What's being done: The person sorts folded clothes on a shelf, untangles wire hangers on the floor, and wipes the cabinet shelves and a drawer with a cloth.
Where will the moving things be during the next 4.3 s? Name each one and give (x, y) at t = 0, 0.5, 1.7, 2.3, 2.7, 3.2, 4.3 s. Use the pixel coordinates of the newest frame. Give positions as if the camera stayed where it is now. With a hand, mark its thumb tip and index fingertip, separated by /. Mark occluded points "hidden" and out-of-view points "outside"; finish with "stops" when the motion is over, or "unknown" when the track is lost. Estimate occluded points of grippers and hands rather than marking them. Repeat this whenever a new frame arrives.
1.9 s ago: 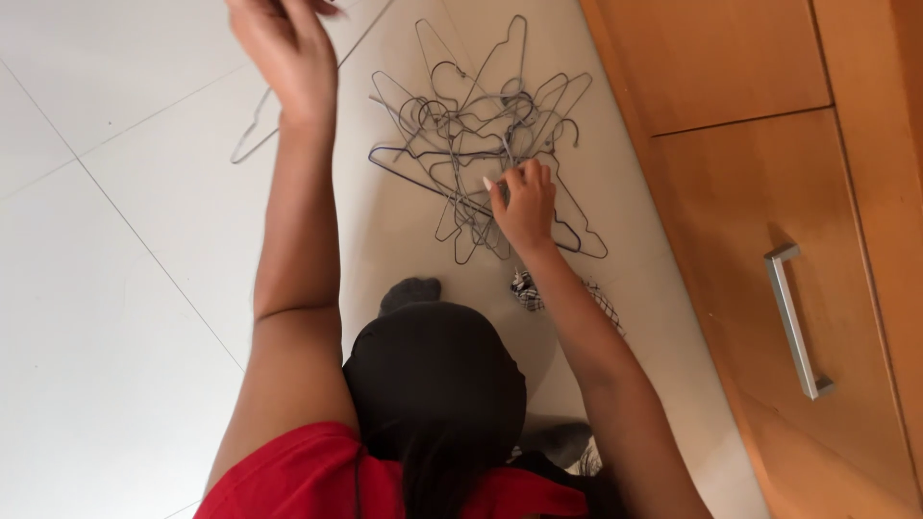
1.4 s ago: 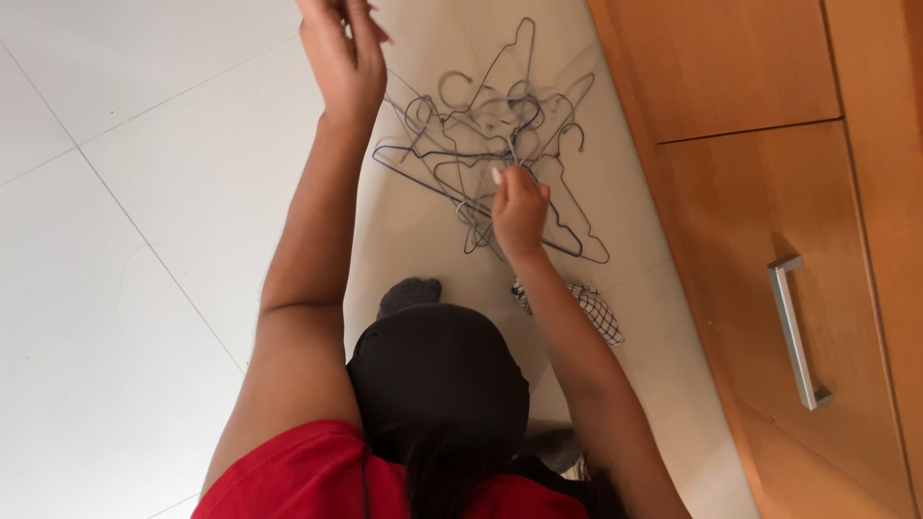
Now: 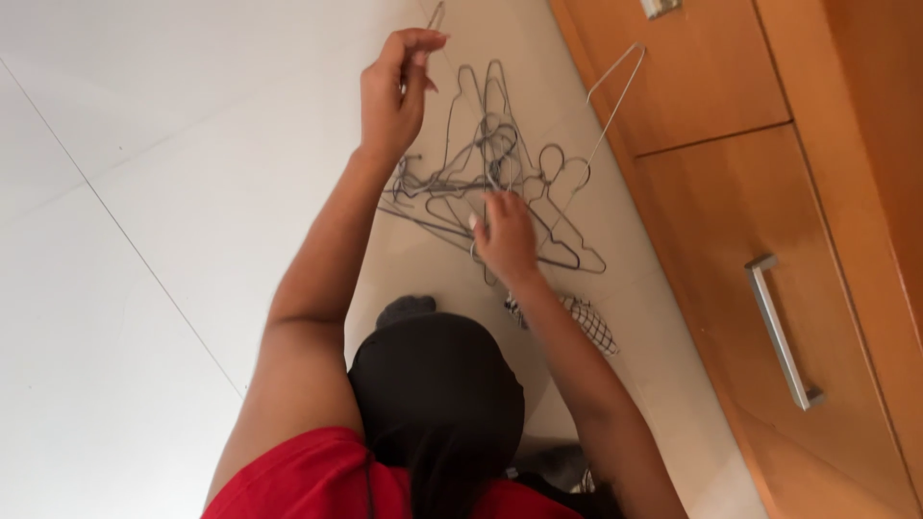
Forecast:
bunch of wire hangers: (411, 130) (345, 102) (388, 111) (358, 148) (378, 140) (363, 125) (311, 232)
left hand: (419, 45)/(431, 32) (322, 3)/outside (423, 112)/(434, 99) (431, 151)/(410, 140) (438, 123)/(431, 124) (372, 67)/(393, 36) (244, 96)/(247, 70)
right hand: (481, 222)/(485, 197) (511, 207)/(506, 192) (510, 208)/(505, 191) (528, 207)/(520, 190) (514, 221)/(506, 205) (548, 205)/(539, 195) (502, 157)/(518, 168)

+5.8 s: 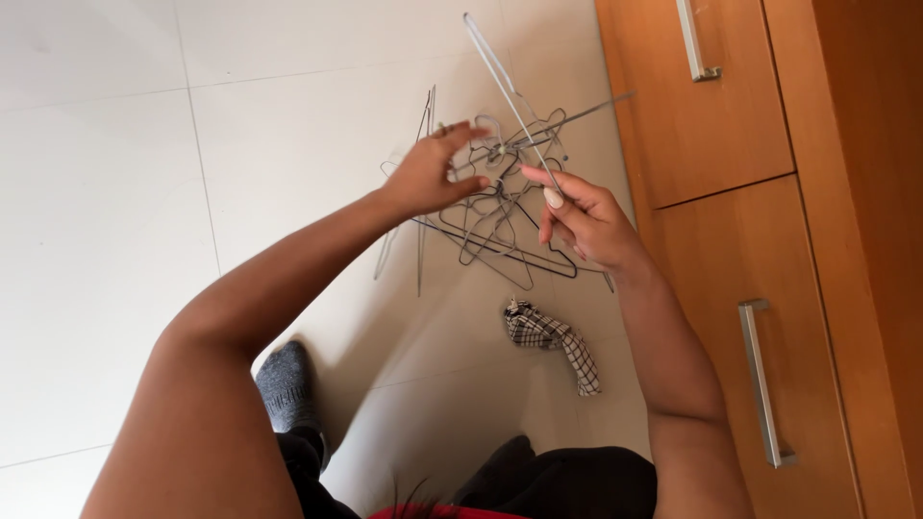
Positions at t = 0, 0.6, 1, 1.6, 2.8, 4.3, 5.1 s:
bunch of wire hangers: (423, 202) (402, 185) (396, 174) (379, 194) (347, 120) (445, 214) (425, 166)
white wire hanger: (526, 130) (564, 115) (530, 153) (533, 157) (643, 108) (563, 126) (665, 88)
green-tipped silver wire hanger: (555, 130) (548, 137) (530, 160) (505, 177) (441, 97) (535, 92) (503, 161)
left hand: (485, 181)/(483, 137) (487, 128)/(480, 136) (493, 158)/(490, 159) (476, 184)/(481, 188) (387, 80)/(388, 100) (484, 93)/(484, 106) (461, 135)/(450, 155)
right hand: (550, 193)/(525, 171) (582, 174)/(561, 178) (576, 203)/(561, 194) (564, 205)/(562, 198) (639, 162)/(615, 162) (578, 177)/(563, 175) (630, 150)/(614, 132)

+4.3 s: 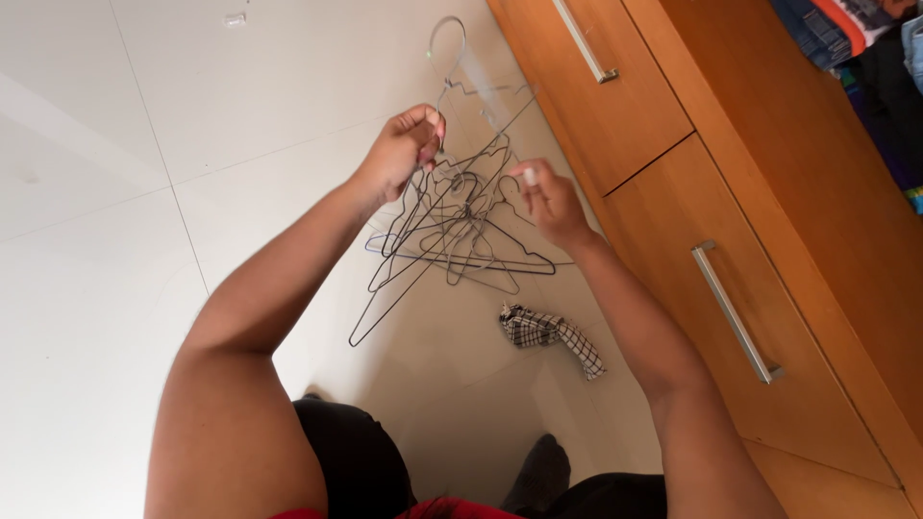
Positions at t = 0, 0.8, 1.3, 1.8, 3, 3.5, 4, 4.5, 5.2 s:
bunch of wire hangers: (425, 231) (399, 194) (404, 202) (290, 186) (356, 196) (367, 173) (368, 223) (376, 227) (393, 239)
white wire hanger: (505, 137) (575, 89) (544, 105) (558, 91) (564, 97) (505, 125) (528, 101) (494, 117) (418, 200)
green-tipped silver wire hanger: (476, 115) (464, 176) (467, 146) (484, 143) (517, 71) (385, 126) hidden hidden hidden
left hand: (435, 125)/(437, 135) (424, 162)/(419, 180) (389, 109)/(395, 89) (206, 66)/(228, 36) (360, 103)/(363, 89) (349, 91)/(335, 59) (384, 158)/(380, 143) (394, 158)/(401, 169) (372, 168)/(370, 149)
right hand: (528, 174)/(516, 176) (562, 142)/(546, 132) (535, 170)/(519, 162) (575, 149)/(559, 145) (520, 147)/(515, 130) (497, 168)/(486, 154) (555, 135)/(523, 105) (525, 159)/(500, 130) (485, 203)/(460, 209)

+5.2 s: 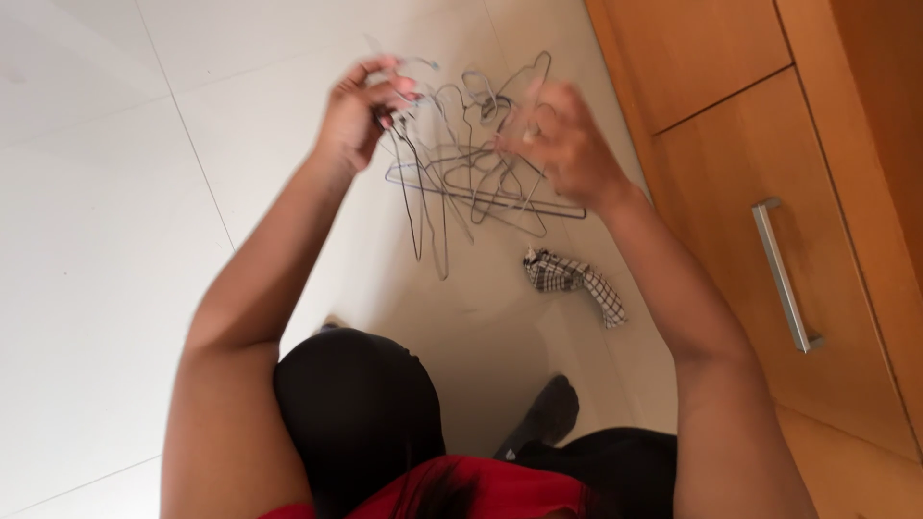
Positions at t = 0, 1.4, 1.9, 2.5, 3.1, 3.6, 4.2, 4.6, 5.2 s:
bunch of wire hangers: (418, 173) (313, 101) (345, 130) (376, 161) (375, 152) (377, 164) (328, 149) (304, 149) (359, 162)
dark blue wire hanger: (487, 180) (472, 172) (436, 209) (411, 193) (422, 192) (406, 195) (459, 293) (480, 228) (451, 116)
dark grey wire hanger: hidden (511, 170) (496, 186) (498, 194) stops
thin grey wire hanger: hidden (530, 87) (450, 143) (419, 89) (416, 70) (381, 92) (347, 114) (313, 83) hidden
left hand: (397, 89)/(395, 64) (294, 47)/(294, 36) (396, 83)/(391, 67) (374, 40)/(358, 16) (319, 29)/(309, 3) (387, 82)/(392, 67) (268, 30)/(270, 25) (253, 33)/(235, 7) (397, 94)/(401, 69)
right hand: (527, 139)/(499, 145) (566, 117)/(566, 116) (542, 133)/(544, 142) (502, 140)/(511, 112) (478, 165)/(493, 174) (488, 167)/(497, 173) (505, 220)/(527, 219) (555, 149)/(567, 165) (487, 127)/(476, 145)

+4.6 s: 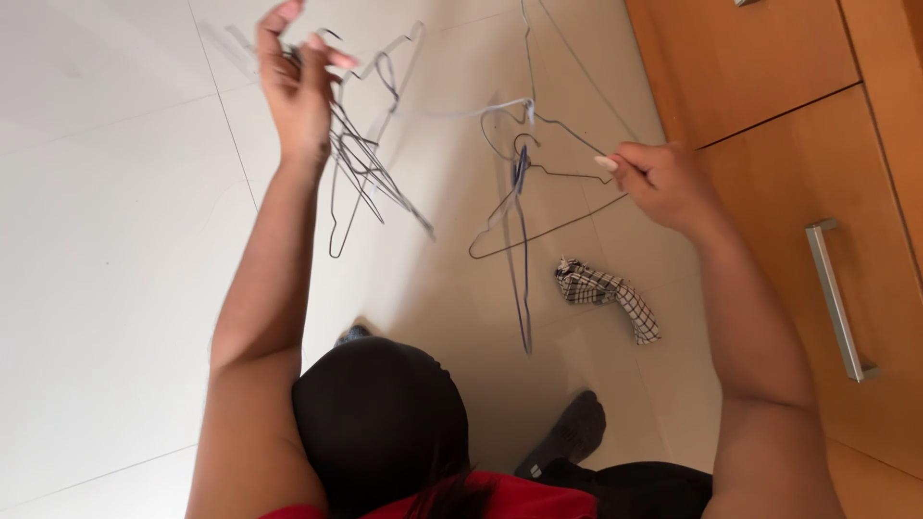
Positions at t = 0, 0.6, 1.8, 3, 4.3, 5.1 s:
bunch of wire hangers: (353, 151) (411, 167) (409, 195) (403, 158) (397, 142) (407, 168)
dark blue wire hanger: (519, 238) (498, 124) (508, 124) (506, 133) (499, 36) (431, 204)
left hand: (315, 36)/(299, 10) (454, 101)/(460, 76) (459, 103)/(473, 51) (396, 76)/(388, 43) (367, 90)/(397, 33) (412, 104)/(386, 43)
right hand: (609, 163)/(620, 179) (540, 137)/(525, 154) (548, 135)/(577, 123) (563, 183)/(561, 152) (528, 84)/(534, 103) (509, 183)/(520, 201)

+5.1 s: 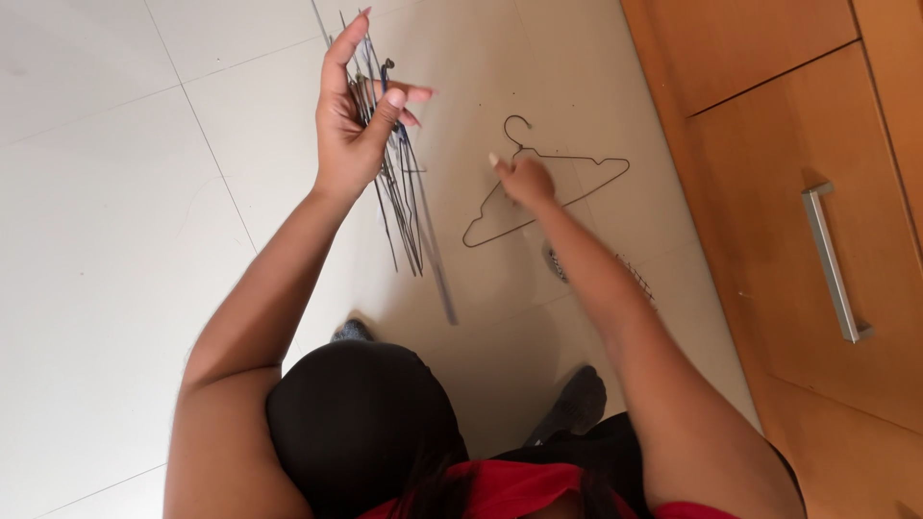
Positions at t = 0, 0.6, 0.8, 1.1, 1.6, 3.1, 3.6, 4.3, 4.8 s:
bunch of wire hangers: (392, 159) (392, 153) (397, 151) (406, 141) (421, 144) (621, 180) outside outside outside
dark blue wire hanger: (421, 195) (417, 166) (422, 163) (438, 167) (454, 177) (621, 180) outside hidden hidden
dark grey wire hanger: (539, 190) (519, 103) (481, 106) (445, 144) (437, 142) hidden hidden hidden hidden
left hand: (393, 89)/(360, 23) (367, 83)/(372, 31) (372, 81)/(374, 26) (399, 84)/(383, 25) (408, 85)/(386, 18) (568, 141)/(588, 55) (920, 247)/outside outside outside
right hand: (497, 163)/(509, 181) (513, 114)/(516, 123) (486, 101)/(491, 109) (445, 134)/(449, 142) (424, 158)/(445, 120) (696, 200)/(653, 194) outside/(891, 354) outside outside

